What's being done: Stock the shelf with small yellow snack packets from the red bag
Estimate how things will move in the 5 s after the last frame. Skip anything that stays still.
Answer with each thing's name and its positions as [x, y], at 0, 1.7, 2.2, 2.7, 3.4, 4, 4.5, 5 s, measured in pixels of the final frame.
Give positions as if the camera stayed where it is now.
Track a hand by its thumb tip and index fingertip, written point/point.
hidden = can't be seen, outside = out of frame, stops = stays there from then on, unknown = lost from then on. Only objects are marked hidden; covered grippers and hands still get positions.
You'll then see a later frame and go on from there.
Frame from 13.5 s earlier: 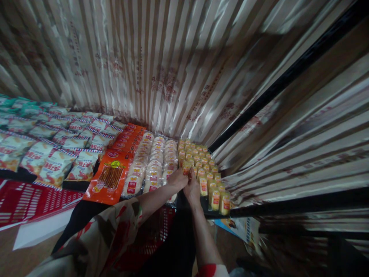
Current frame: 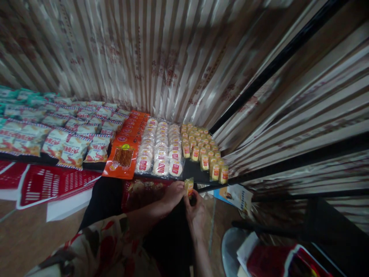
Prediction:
small yellow snack packet: [189, 188] [207, 168] [207, 169] [208, 168] hidden hidden [209, 170] [209, 170]
right hand: [187, 193]/[191, 190] [206, 176]/[208, 171] [206, 177]/[208, 171] [214, 168]/[220, 162] [210, 165]/[218, 158] [211, 165]/[220, 158] [181, 150]/[183, 141] [166, 138]/[167, 133]

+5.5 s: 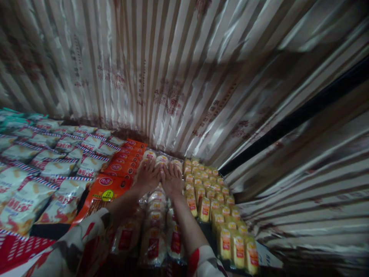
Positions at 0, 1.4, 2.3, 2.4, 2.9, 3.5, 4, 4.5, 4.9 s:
left hand: [159, 174]/[160, 165] [159, 166]/[158, 159] [161, 180]/[162, 172] [160, 181]/[161, 173] [160, 180]/[162, 172] [159, 177]/[158, 168] [157, 173]/[156, 163] stops

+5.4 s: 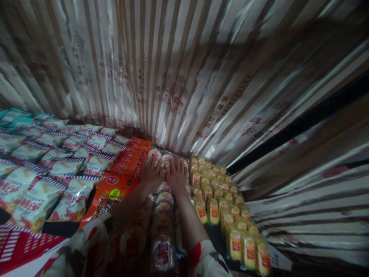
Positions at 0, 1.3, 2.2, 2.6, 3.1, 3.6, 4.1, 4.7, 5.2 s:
left hand: [163, 170]/[161, 162] [162, 169]/[160, 160] [177, 209]/[180, 193] [178, 215]/[179, 198] [175, 225]/[178, 207] [170, 229]/[173, 211] [167, 229]/[169, 210] [168, 244]/[171, 222] [172, 251]/[175, 228]
right hand: [168, 167]/[172, 160] [166, 166]/[171, 159] [179, 205]/[181, 190] [179, 212]/[181, 196] [177, 222]/[179, 204] [173, 224]/[177, 206] [173, 222]/[177, 205] [176, 233]/[178, 215] [185, 239]/[188, 219]

